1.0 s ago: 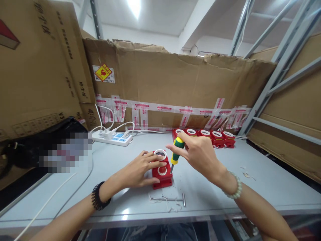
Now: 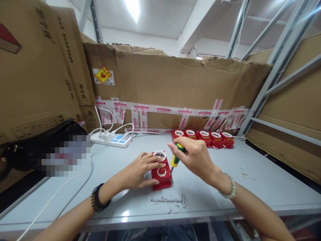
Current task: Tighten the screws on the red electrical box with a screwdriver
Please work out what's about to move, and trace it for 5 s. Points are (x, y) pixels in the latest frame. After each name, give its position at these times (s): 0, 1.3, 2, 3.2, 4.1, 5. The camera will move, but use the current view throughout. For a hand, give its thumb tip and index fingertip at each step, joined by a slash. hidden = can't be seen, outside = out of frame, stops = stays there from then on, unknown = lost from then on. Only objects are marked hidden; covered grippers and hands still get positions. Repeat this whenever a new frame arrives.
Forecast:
right hand: (169, 144)/(174, 150) (175, 151)/(168, 141) (176, 155)/(164, 141) (167, 146)/(171, 149) (161, 151)/(174, 150) (166, 147)/(169, 144)

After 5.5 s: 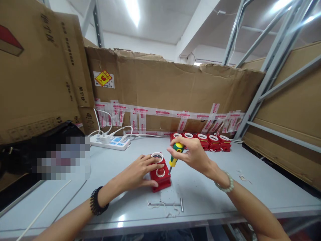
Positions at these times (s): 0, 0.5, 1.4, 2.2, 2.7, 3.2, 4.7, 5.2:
green and yellow screwdriver: (174, 158) (171, 156) (172, 156) (163, 174) (169, 163) (167, 160) (160, 157) (157, 160)
right hand: (169, 149)/(172, 150) (163, 139)/(173, 145) (167, 145)/(173, 147) (158, 165)/(160, 167) (168, 152)/(172, 155) (166, 149)/(172, 152) (153, 141)/(165, 147) (150, 153)/(149, 146)

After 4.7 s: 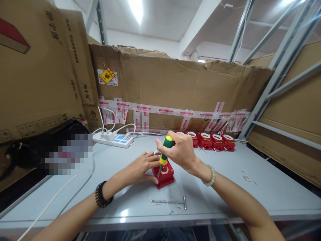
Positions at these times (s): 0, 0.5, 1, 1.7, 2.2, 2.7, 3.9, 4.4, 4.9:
green and yellow screwdriver: (165, 155) (161, 159) (162, 157) (163, 158) (162, 160) (161, 157) (161, 162) stops
right hand: (158, 139)/(170, 146) (154, 152)/(153, 145) (155, 144)/(167, 144) (156, 149)/(164, 144) (154, 151)/(162, 151) (154, 142)/(159, 140) (157, 155)/(151, 148) (156, 153)/(158, 146) (162, 161)/(151, 147)

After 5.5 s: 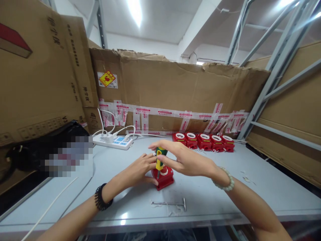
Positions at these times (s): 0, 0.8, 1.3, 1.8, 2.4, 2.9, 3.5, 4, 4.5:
green and yellow screwdriver: (160, 161) (162, 161) (161, 162) (160, 162) (160, 160) (163, 160) (160, 162) (164, 156) (190, 156)
right hand: (159, 158)/(150, 148) (153, 149)/(162, 149) (163, 161)/(151, 152) (148, 153)/(156, 152) (156, 157)/(157, 150) (158, 153)/(153, 146) (150, 152)/(158, 151) (158, 137)/(170, 142) (189, 146)/(197, 151)

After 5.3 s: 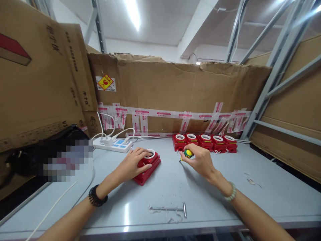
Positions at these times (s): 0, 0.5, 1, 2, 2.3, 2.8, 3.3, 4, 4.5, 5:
green and yellow screwdriver: (188, 155) (171, 163) (167, 163) (177, 169) (181, 170) (187, 160) (183, 173) (192, 207) (185, 196) (195, 180)
red electrical box: (147, 167) (147, 168) (146, 168) (149, 167) (146, 172) (149, 168) (146, 161) (146, 161) (146, 162) (148, 163)
metal T-handle wrench: (170, 209) (170, 209) (170, 209) (170, 209) (170, 209) (170, 209) (170, 209) (170, 209) (170, 209) (170, 200)
small white string: (174, 220) (174, 220) (174, 220) (174, 220) (174, 220) (174, 220) (174, 220) (174, 220) (176, 209) (175, 173)
left hand: (151, 164)/(152, 157) (150, 164)/(152, 159) (150, 163)/(152, 160) (152, 167)/(150, 146) (139, 179)/(153, 154) (147, 177)/(155, 149) (148, 167)/(148, 148) (149, 165)/(148, 147) (149, 165)/(148, 147) (150, 170)/(151, 149)
right hand: (183, 152)/(185, 153) (163, 164)/(165, 160) (157, 164)/(153, 153) (165, 168)/(163, 164) (170, 168)/(167, 165) (177, 157)/(174, 154) (180, 149)/(182, 159) (185, 220)/(177, 215) (182, 206)/(179, 207) (177, 171)/(178, 172)

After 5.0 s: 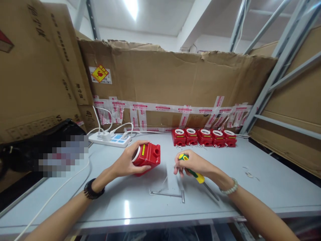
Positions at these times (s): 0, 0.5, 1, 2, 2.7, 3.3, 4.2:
green and yellow screwdriver: (196, 174) (192, 171) (192, 172) (190, 177) (190, 179) (189, 179) (187, 176)
red electrical box: (147, 157) (149, 159) (149, 160) (153, 163) (154, 164) (155, 165) (154, 162)
metal T-handle wrench: (170, 194) (170, 189) (171, 186) stops
small white string: (175, 167) (174, 160) (174, 164) (168, 171) (169, 173) (168, 174) (170, 164)
left hand: (149, 165)/(149, 143) (150, 170)/(151, 145) (150, 171)/(152, 147) (154, 176)/(158, 150) (155, 176)/(159, 151) (155, 178)/(160, 152) (156, 172)/(155, 147)
right hand: (176, 166)/(178, 167) (176, 161)/(179, 161) (174, 160)/(175, 160) (168, 168)/(168, 169) (168, 170)/(170, 170) (167, 172)/(170, 167) (168, 159)/(171, 162)

